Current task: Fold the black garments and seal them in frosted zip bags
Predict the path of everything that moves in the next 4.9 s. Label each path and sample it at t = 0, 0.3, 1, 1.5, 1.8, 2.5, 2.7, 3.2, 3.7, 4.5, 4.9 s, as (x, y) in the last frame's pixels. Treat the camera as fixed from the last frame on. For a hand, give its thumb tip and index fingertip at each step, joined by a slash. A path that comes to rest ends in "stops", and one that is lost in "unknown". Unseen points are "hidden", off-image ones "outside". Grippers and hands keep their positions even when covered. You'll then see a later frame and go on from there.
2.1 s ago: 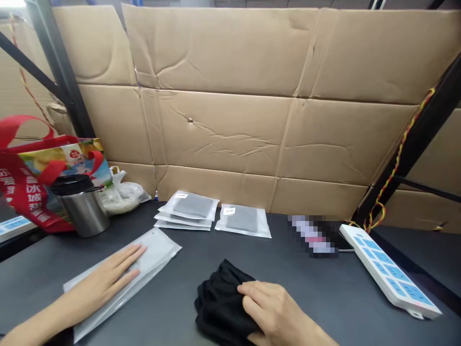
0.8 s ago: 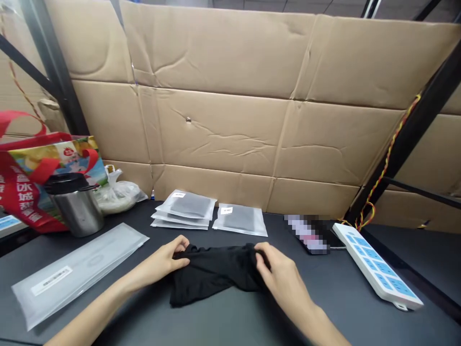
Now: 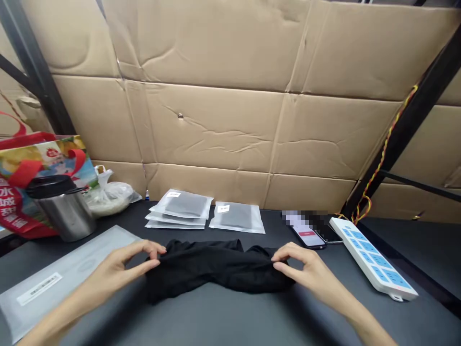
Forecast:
black garment: (220, 268) (220, 292) (212, 283) (219, 276) (218, 271) (221, 306) stops
frosted zip bag: (237, 216) (237, 216) (237, 216) (237, 216) (237, 216) (234, 210) (226, 222) (232, 244) (226, 246) stops
right hand: (277, 264)/(274, 267) (292, 309)/(290, 312) (244, 231)/(242, 230) (269, 251)/(259, 239) (267, 245)/(262, 242) (246, 216)/(234, 205) (247, 228)/(230, 215) (209, 278)/(203, 273) (265, 252)/(255, 251) (262, 253)/(256, 243) (265, 250)/(257, 248)

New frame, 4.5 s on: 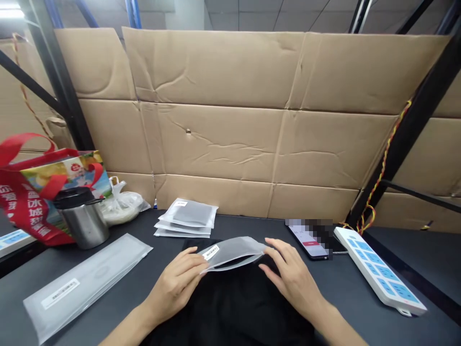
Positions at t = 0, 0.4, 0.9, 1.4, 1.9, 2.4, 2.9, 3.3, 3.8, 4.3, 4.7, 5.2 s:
black garment: hidden hidden hidden (236, 281) (235, 288) (239, 307) (232, 302) (232, 302) (256, 286) (236, 269) (220, 277) (232, 276)
frosted zip bag: (230, 254) (231, 255) (233, 254) (235, 261) (232, 265) (225, 253) (104, 277) (91, 280) (93, 276) stops
left hand: (200, 272)/(212, 271) (200, 274)/(213, 273) (201, 272)/(213, 272) (215, 286)/(224, 271) (216, 246)/(214, 253) (207, 228)/(208, 234) (94, 248)/(96, 244) (118, 269)/(131, 262) (228, 283)/(227, 273) (208, 252)/(206, 250) (197, 257)/(197, 255) unknown
right hand: (267, 263)/(260, 253) (269, 260)/(262, 258) (266, 264)/(257, 255) (247, 274)/(238, 272) (247, 279)/(231, 271) (250, 333)/(238, 325) outside/(230, 316) (239, 332)/(229, 316) (290, 277)/(286, 266) (279, 263)/(280, 253) (239, 285)/(233, 266) (291, 256)/(286, 248)

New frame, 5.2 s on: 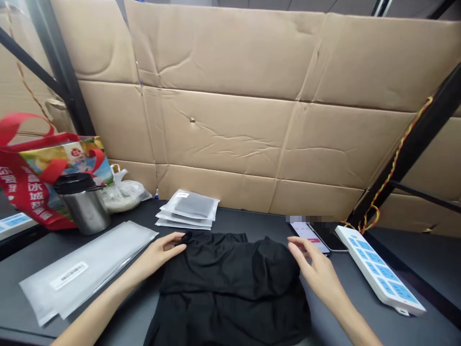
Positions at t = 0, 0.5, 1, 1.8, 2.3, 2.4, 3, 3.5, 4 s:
black garment: (234, 269) (236, 287) (228, 283) (233, 274) (236, 275) (238, 275) (246, 259) stops
frosted zip bag: (190, 204) (190, 204) (190, 204) (190, 204) (194, 204) (196, 203) (236, 226) (244, 230) (243, 246)
right hand: (292, 252)/(288, 244) (320, 320)/(311, 313) (251, 248)/(246, 249) (260, 265)/(251, 247) (281, 241)/(282, 244) (280, 242)/(282, 246) (268, 244)/(267, 228) (255, 248)/(243, 240) (240, 275)/(230, 270)

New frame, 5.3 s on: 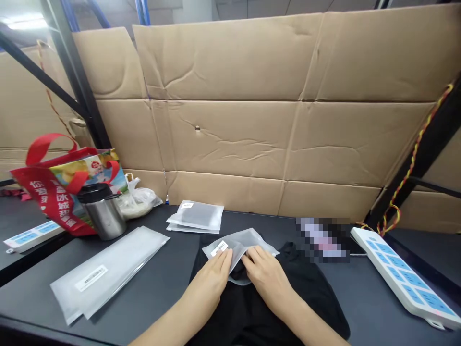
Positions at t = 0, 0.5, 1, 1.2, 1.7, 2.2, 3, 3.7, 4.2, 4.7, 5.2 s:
black garment: (240, 271) (242, 299) (239, 302) (237, 302) (241, 293) (246, 274) (239, 270) (242, 299) (232, 286) (242, 288) (239, 289)
frosted zip bag: (240, 248) (231, 241) (141, 255) (114, 260) stops
left hand: (209, 278)/(233, 255) (194, 255)/(215, 233) unknown
right hand: (254, 264)/(244, 263) (254, 333)/(248, 314) (253, 333)/(250, 313) (253, 342)/(247, 310) (266, 295)/(253, 279) (297, 267)/(294, 259) (289, 251)/(287, 244) (318, 313)/(311, 311) (256, 235)/(254, 237) (285, 252)/(284, 256) (251, 247)/(242, 243)

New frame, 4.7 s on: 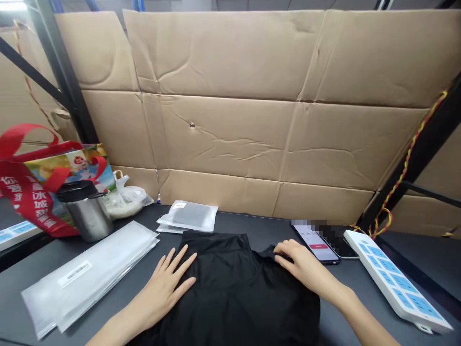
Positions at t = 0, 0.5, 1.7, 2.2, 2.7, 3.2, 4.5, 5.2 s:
black garment: (234, 293) (228, 297) (229, 286) (226, 289) (221, 286) (236, 304) stops
frosted zip bag: (191, 215) (191, 215) (191, 215) (191, 215) (191, 215) (193, 215) (237, 247) (237, 255)
left hand: (190, 279)/(198, 255) (194, 278)/(200, 255) (201, 271)/(209, 248) (191, 307)/(206, 271) (184, 323)/(199, 284) (167, 224)/(178, 212) (217, 257)/(231, 249) (212, 270)/(230, 260)
right hand: (279, 256)/(278, 260) (245, 250)/(235, 246) (249, 250)/(240, 239) (247, 256)/(242, 242) (247, 257)/(242, 242) (272, 245)/(265, 237) (246, 260)/(242, 242) (254, 252)/(247, 252)

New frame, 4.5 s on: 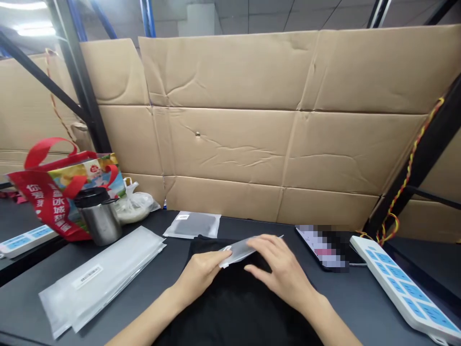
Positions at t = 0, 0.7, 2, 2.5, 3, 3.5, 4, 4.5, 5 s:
black garment: hidden hidden hidden (234, 265) (228, 274) (234, 294) (237, 292) (233, 294) (252, 286)
frosted zip bag: (241, 251) (242, 259) (235, 255) (233, 258) (236, 255) (220, 248) (219, 240) (110, 258) (108, 264)
left hand: (222, 261)/(235, 253) (218, 273)/(235, 263) (207, 272)/(220, 261) (212, 276)/(224, 252) (207, 270)/(228, 248) (185, 254)/(214, 240) (207, 260)/(227, 244) (102, 286)/(125, 272) (226, 268)/(227, 264)
right hand: (251, 264)/(246, 246) (258, 256)/(251, 256) (268, 252)/(262, 242) (256, 271)/(249, 273) (239, 275)/(229, 267) (238, 325)/(229, 298) (239, 323)/(228, 296) (238, 326)/(231, 300) (275, 274)/(273, 263)

